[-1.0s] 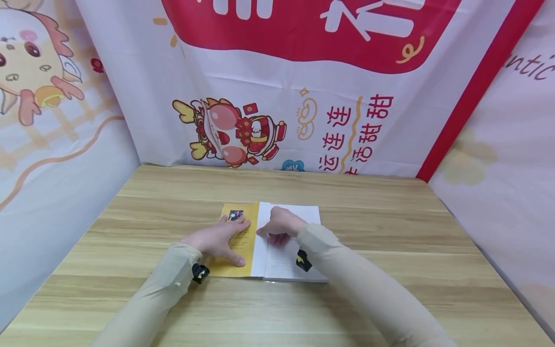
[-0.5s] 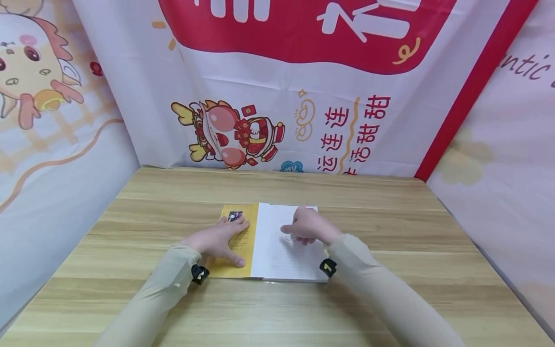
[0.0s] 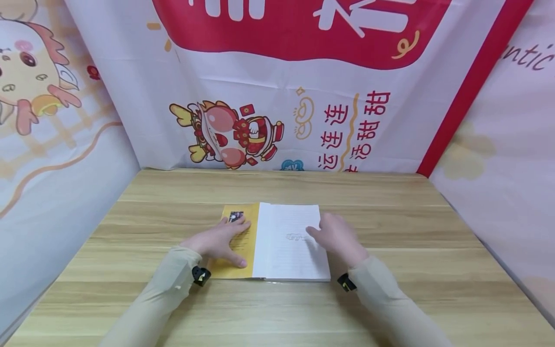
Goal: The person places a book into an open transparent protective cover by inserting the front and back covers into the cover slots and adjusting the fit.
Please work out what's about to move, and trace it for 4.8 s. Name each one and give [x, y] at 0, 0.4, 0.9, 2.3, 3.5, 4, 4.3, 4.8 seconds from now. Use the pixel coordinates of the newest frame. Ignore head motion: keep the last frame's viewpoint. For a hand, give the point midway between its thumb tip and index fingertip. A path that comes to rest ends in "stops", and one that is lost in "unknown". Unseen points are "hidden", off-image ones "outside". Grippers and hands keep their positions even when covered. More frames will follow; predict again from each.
left hand: [245, 242] [244, 242] [247, 242] [246, 244] [246, 243] [244, 241] [268, 215] [299, 191]
right hand: [309, 233] [315, 241] [312, 244] [310, 244] [302, 238] [297, 234] stops

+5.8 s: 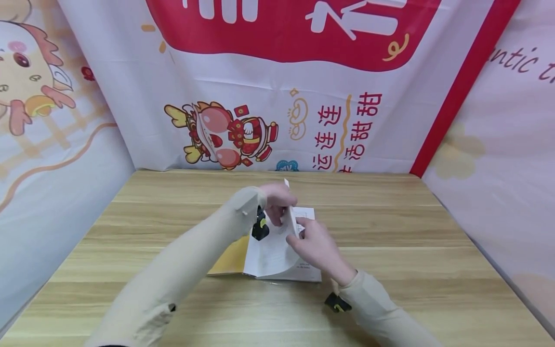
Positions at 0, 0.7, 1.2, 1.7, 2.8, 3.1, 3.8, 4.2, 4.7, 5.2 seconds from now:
left hand: [289, 209] [275, 199] [258, 197] [243, 194] [234, 200] [232, 204] [234, 205] [235, 203] [243, 208] [252, 210]
right hand: [283, 231] [300, 222] [307, 234] [295, 227] [295, 222] [296, 221] [289, 222] [281, 225] [273, 228] [262, 244]

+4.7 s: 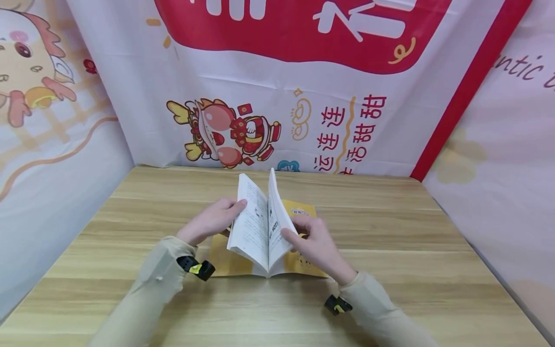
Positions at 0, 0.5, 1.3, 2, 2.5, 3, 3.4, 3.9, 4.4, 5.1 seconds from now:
left hand: [245, 208] [255, 209] [242, 216] [223, 215] [225, 218] [227, 221] [229, 209] [264, 217] [279, 225] [276, 225]
right hand: [276, 228] [264, 244] [255, 245] [290, 231] [303, 222] [304, 215] [301, 213] [291, 216] [287, 216] [283, 221]

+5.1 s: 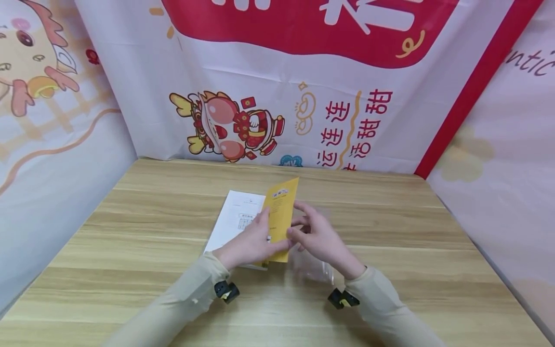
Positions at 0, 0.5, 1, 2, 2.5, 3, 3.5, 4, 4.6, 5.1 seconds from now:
transparent plastic book cover: [308, 262] [308, 262] [308, 262] [307, 244] stops
left hand: [278, 221] [275, 224] [276, 226] [279, 228] [279, 230] [278, 237] [278, 237] [279, 239] [282, 238] [278, 231]
right hand: [285, 217] [285, 223] [301, 240] [302, 244] stops

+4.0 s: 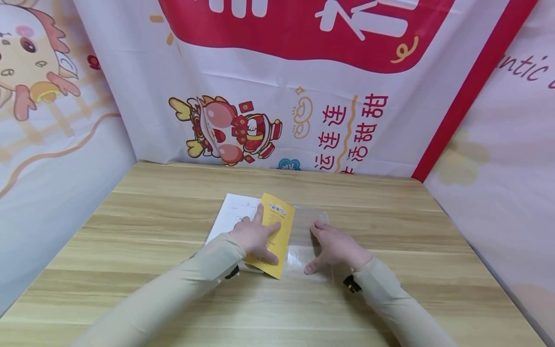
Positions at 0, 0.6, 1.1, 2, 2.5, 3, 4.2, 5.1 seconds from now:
left hand: [276, 241] [278, 240] [275, 233] [265, 226] [264, 226] [264, 226] [263, 224] [274, 228]

